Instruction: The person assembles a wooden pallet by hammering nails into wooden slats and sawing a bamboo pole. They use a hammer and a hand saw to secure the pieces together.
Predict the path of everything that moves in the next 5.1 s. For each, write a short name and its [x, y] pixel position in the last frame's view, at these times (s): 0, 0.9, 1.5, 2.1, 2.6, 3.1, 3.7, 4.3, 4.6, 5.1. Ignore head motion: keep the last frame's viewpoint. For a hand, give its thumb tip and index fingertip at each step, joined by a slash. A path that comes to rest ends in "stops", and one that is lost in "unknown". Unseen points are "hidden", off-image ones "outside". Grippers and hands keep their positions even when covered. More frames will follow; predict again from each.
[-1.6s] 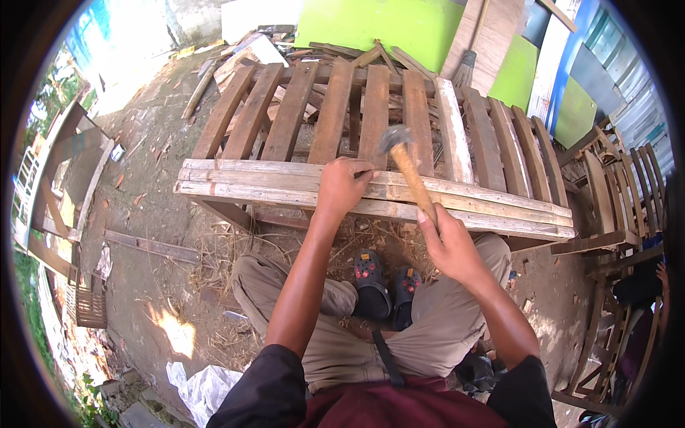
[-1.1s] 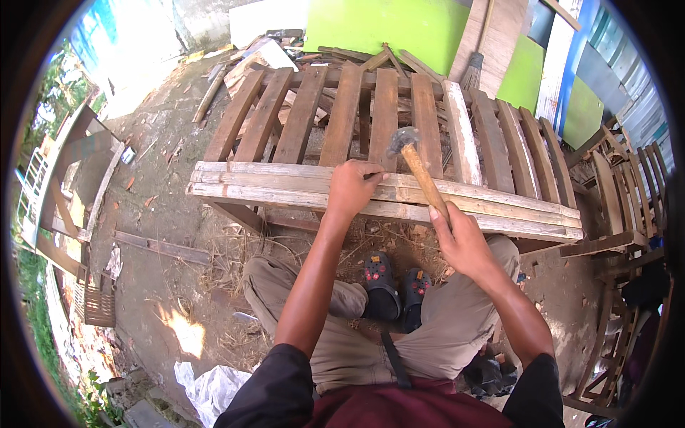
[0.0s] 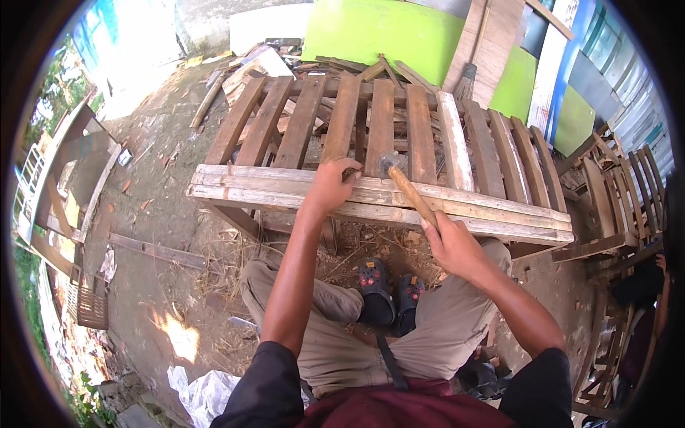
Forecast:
claw hammer with wooden handle: [407, 187] [424, 177] [431, 175] [440, 183] [415, 176] [406, 190] [475, 348] [460, 357] stops
left hand: [362, 175]/[360, 167] [360, 175]/[354, 172] [361, 175]/[354, 173] [364, 174]/[357, 174] [351, 164]/[347, 170] [332, 148]/[338, 149] [491, 342]/[487, 335] [461, 336]/[454, 329] stops
right hand: [426, 221]/[434, 222] [430, 221]/[433, 225] [424, 223]/[429, 228] [427, 225]/[431, 227] [422, 226]/[425, 232] [415, 221]/[422, 239] [461, 360]/[463, 366] [431, 356]/[435, 355] stops

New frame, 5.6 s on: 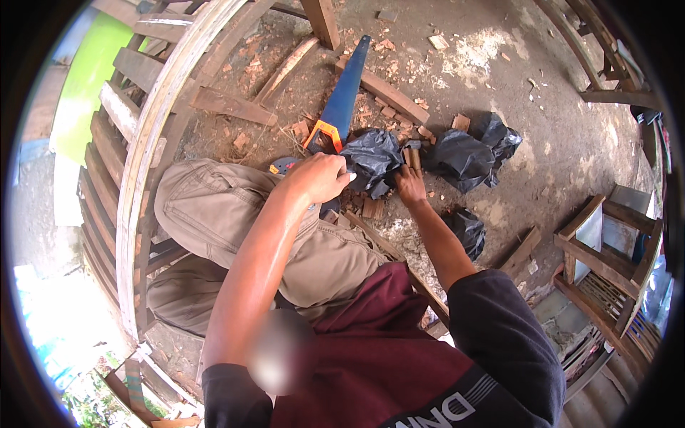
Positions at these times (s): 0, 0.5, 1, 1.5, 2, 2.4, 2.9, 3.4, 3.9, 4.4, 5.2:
claw hammer with wooden handle: [416, 159] [419, 160] [420, 147] [217, 110] [112, 292] [92, 327] [93, 281] [101, 279] [99, 293] [87, 321] [105, 318]
left hand: [351, 177]/[340, 177] [352, 170]/[344, 169] [341, 148]/[340, 142] [235, 170]/[235, 157] [151, 294]/[156, 286] [124, 318]/[123, 309] [112, 309]/[111, 305] [128, 298]/[128, 297] stops
right hand: [398, 181]/[397, 177] [408, 171]/[412, 167] [406, 162]/[411, 161] [268, 160]/[259, 151] [161, 286]/[148, 289] [119, 318]/[114, 309] [109, 284]/[101, 249] [118, 282]/[113, 251] [118, 294]/[111, 266] [106, 317]/[101, 304] [118, 304]/[111, 296]

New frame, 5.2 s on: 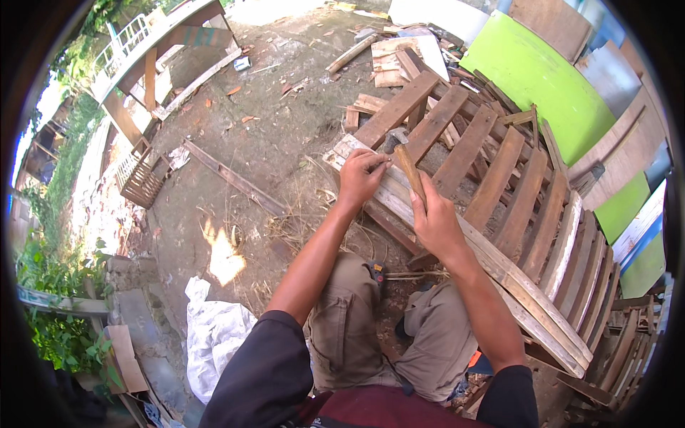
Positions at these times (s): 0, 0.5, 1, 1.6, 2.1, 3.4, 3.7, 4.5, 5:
left hand: [388, 165]/[385, 156] [388, 166]/[385, 158] [388, 165]/[386, 157] [388, 166]/[385, 159] [388, 166]/[385, 159] [386, 167]/[384, 159] [387, 168]/[385, 160] [370, 164]/[379, 157] [369, 164]/[378, 159]

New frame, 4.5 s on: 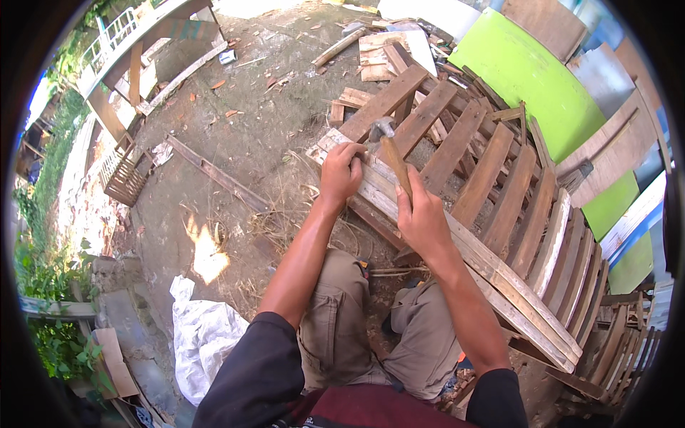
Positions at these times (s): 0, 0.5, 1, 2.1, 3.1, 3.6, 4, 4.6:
claw hammer with wooden handle: [394, 157] [396, 158] [391, 159] [407, 155] [409, 122] [428, 127] [456, 96] [431, 148]
right hand: [399, 189]/[407, 166] [401, 190]/[409, 168] [398, 190]/[406, 168] [403, 186]/[412, 181] [401, 174]/[403, 170] [413, 184]/[410, 175] [434, 176]/[412, 172] [416, 207]/[406, 213]

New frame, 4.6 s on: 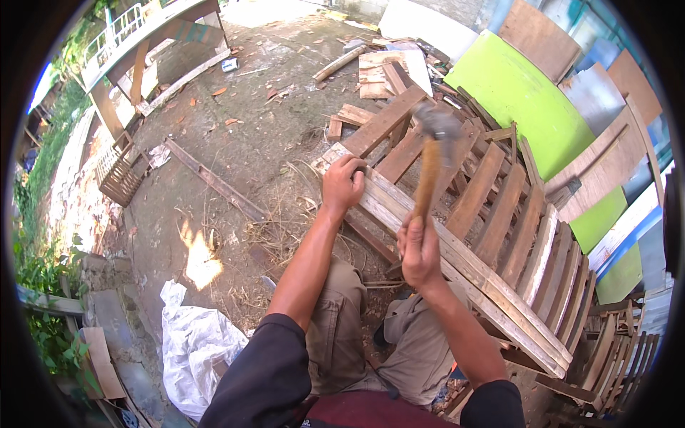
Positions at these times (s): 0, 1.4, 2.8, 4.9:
claw hammer with wooden handle: [429, 166] [419, 169] [424, 405] [518, 376]
left hand: [358, 171]/[363, 164] [323, 159]/[330, 142] [432, 403]/[432, 397] [485, 388]/[494, 387]
right hand: [416, 219]/[405, 226] [411, 221]/[403, 236] [404, 406]/[410, 407] [487, 386]/[496, 385]

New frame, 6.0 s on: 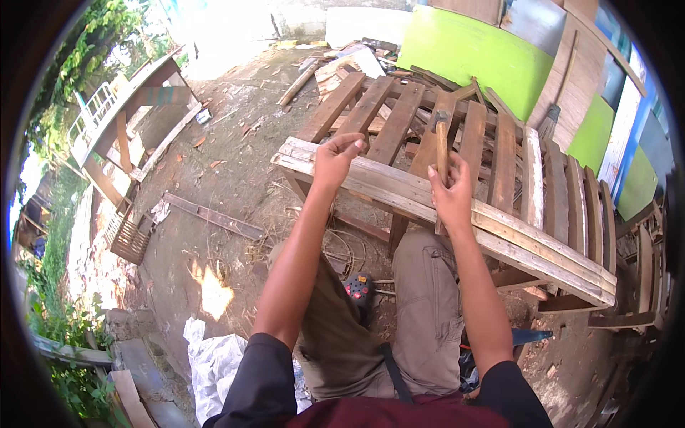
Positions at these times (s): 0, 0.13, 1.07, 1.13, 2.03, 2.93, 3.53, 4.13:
claw hammer with wooden handle: [442, 148] [439, 151] [415, 149] [405, 156] [391, 158] [393, 153] stops
left hand: [359, 143]/[360, 139] [360, 150]/[359, 146] [371, 160]/[369, 156] stops
right hand: [430, 174]/[446, 161] [430, 174]/[444, 163] [416, 181]/[421, 164] [406, 186]/[413, 164] [399, 189]/[405, 166] stops

